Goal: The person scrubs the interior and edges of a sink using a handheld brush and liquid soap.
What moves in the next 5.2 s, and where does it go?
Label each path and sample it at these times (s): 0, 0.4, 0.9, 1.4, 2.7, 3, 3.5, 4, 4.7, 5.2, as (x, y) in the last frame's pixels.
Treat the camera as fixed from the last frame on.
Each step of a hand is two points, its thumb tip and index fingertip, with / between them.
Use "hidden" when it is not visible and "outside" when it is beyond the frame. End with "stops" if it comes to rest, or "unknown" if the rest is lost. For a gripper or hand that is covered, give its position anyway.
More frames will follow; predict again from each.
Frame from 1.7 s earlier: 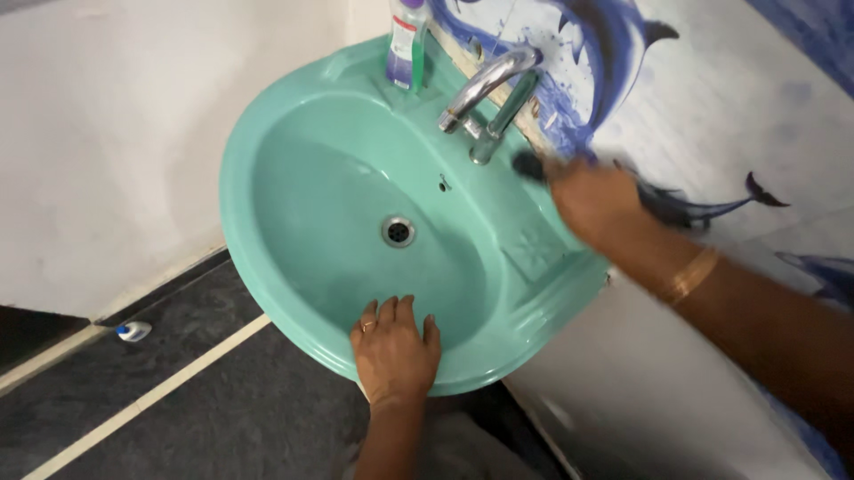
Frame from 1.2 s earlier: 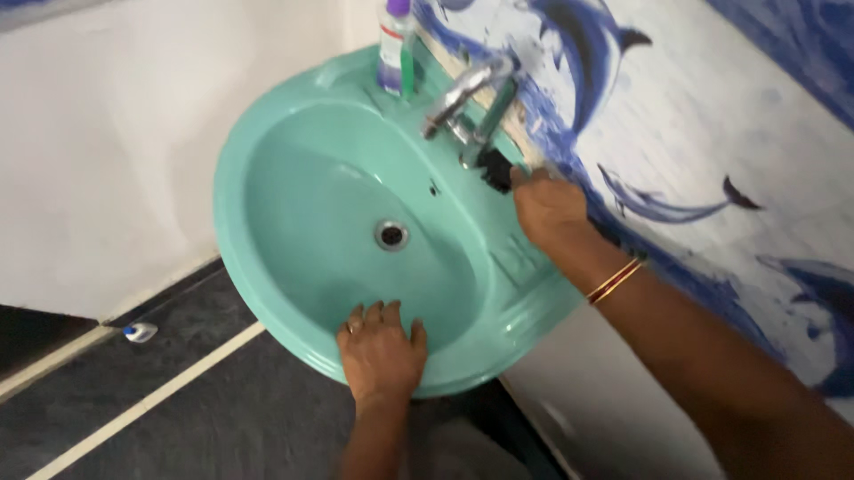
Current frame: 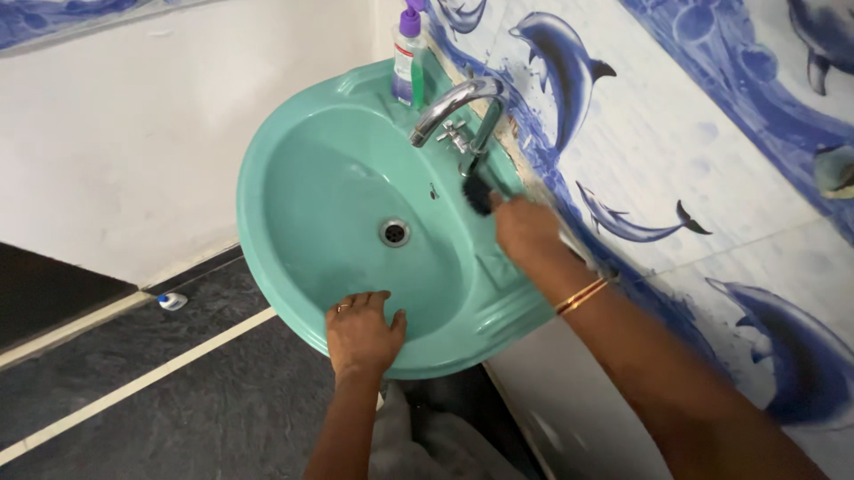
black scrub brush: (536, 233) (531, 241) (539, 246) (545, 232) (593, 291) (593, 289) (554, 331) (510, 384) (540, 382) (596, 374)
left hand: (399, 313)/(384, 295) (400, 313)/(384, 297) (400, 312)/(384, 296) (400, 315)/(383, 298) (398, 313)/(382, 296) (398, 313)/(382, 297) (398, 311)/(384, 294) (385, 307)/(384, 297) stops
right hand: (503, 208)/(503, 199) (503, 218)/(495, 205) (517, 230)/(504, 214) (515, 212)/(513, 201) (565, 281)/(553, 258) (559, 277)/(551, 261) (522, 322)/(504, 287) (491, 379)/(461, 339) (520, 381)/(494, 338) (585, 363)/(565, 316)

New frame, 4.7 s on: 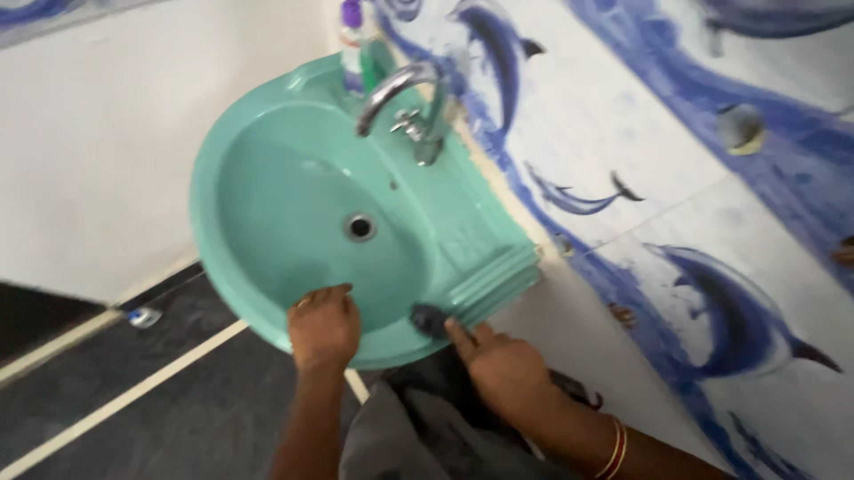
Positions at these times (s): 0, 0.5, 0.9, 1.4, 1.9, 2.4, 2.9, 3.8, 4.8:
black scrub brush: (504, 357) (559, 345) (578, 333) (570, 333) (508, 363) (493, 375) (518, 352) (513, 215) (518, 244)
right hand: (486, 359)/(458, 320) (549, 336)/(527, 292) (558, 321)/(538, 278) (550, 322)/(533, 277) (501, 355)/(489, 307) (488, 345)/(492, 311) (508, 328)/(502, 289) (479, 228)/(483, 230) (485, 251)/(491, 251)

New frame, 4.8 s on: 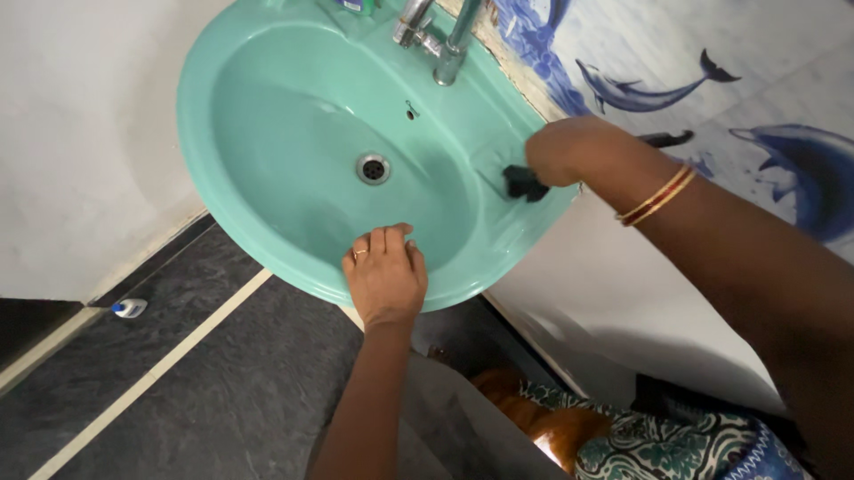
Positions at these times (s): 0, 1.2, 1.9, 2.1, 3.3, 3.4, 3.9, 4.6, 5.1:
black scrub brush: (596, 159) (593, 155) (597, 161) (603, 161) (591, 183) (605, 185) (551, 127) (557, 144) (578, 152)
left hand: (410, 246)/(405, 230) (411, 246)/(404, 226) (408, 245)/(402, 226) (409, 246)/(401, 228) (415, 246)/(406, 228) (417, 246)/(409, 229) (413, 240)/(398, 221) (400, 235)/(384, 218) (394, 232)/(380, 214)
right hand: (560, 172)/(562, 173) (552, 188)/(559, 176) (556, 176)/(553, 175) (560, 174)/(559, 173) (562, 176)/(540, 174) (569, 175)/(560, 178) (514, 96)/(519, 93) (527, 135)/(510, 120) (539, 156)/(513, 155)

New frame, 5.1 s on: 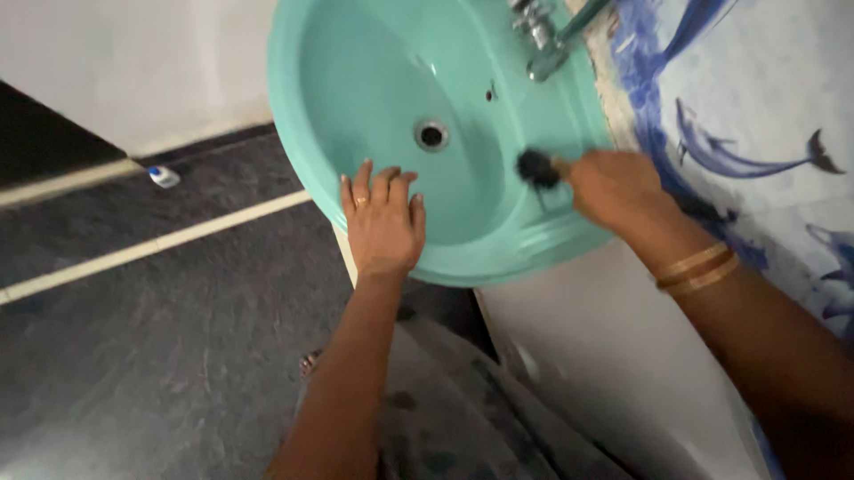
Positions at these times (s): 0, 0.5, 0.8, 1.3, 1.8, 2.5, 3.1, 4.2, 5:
black scrub brush: (624, 191) (619, 227) (611, 232) (543, 205) (454, 162) (382, 59) (377, 24) outside outside
left hand: (418, 197)/(411, 175) (421, 192)/(416, 170) (363, 206)/(342, 178) (280, 232)/(285, 221) (263, 222)/(277, 210) (227, 134)/(217, 119) (228, 82)/(214, 55) (333, 29)/outside (334, 5)/outside
right hand: (584, 180)/(559, 171) (565, 222)/(544, 212) (564, 251)/(532, 236) (496, 246)/(459, 241) (427, 186)/(375, 201) (354, 77)/(322, 58) (348, 16)/outside outside outside

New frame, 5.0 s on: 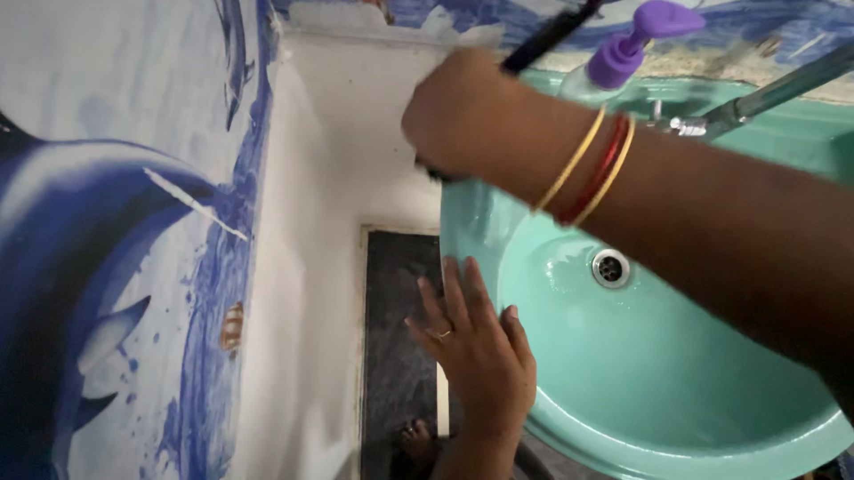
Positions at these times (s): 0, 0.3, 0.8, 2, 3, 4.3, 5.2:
black scrub brush: (504, 77) (502, 50) (579, 228) outside outside (805, 221) (803, 264)
left hand: (512, 308)/(467, 262) (507, 311)/(466, 261) (502, 295)/(444, 257) (493, 308)/(431, 267) (496, 306)/(429, 262) (491, 308)/(431, 265) (497, 301)/(438, 256)
right hand: (449, 152)/(455, 131) (462, 121)/(462, 98) (510, 248)/(499, 219) outside/(849, 154) (843, 184)/(851, 184) (781, 187)/(756, 165) (781, 234)/(744, 190)

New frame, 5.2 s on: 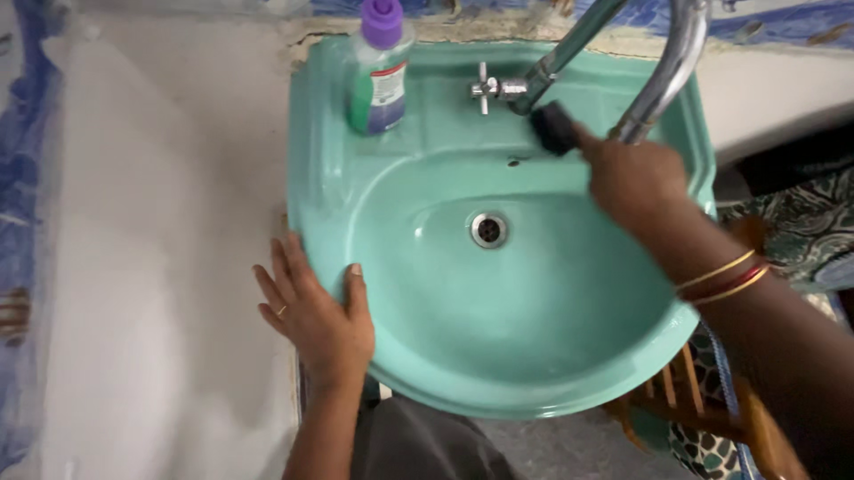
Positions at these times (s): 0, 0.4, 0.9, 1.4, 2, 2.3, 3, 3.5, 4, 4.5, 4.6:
black scrub brush: (634, 187) (592, 198) (524, 152) (517, 192) (521, 192) (515, 196) (454, 108) (454, 126) (462, 115) (438, 120) (438, 126)
soap bottle with purple pump: (379, 73) (379, 73) (288, 175) (260, 221) (276, 183) (283, 152) (250, 327) (266, 316) (257, 286) (312, 282) (308, 283)
left hand: (358, 272)/(286, 239) (399, 140)/(312, 70) (351, 191)/(304, 157) (316, 227)/(234, 179) (307, 170)/(270, 67) (312, 126)/(274, 35) (251, 313)/(206, 280) (271, 332)/(250, 299) (274, 310)/(247, 278) (366, 294)/(317, 245) (351, 291)/(317, 244)
right hand: (611, 162)/(578, 128) (571, 170)/(544, 125) (492, 136)/(472, 100) (501, 174)/(473, 129) (506, 184)/(484, 130) (500, 189)/(479, 133) (399, 100)/(400, 103) (416, 118)/(415, 118) (409, 122)/(414, 124) (402, 109)/(394, 101) (404, 117)/(381, 101)

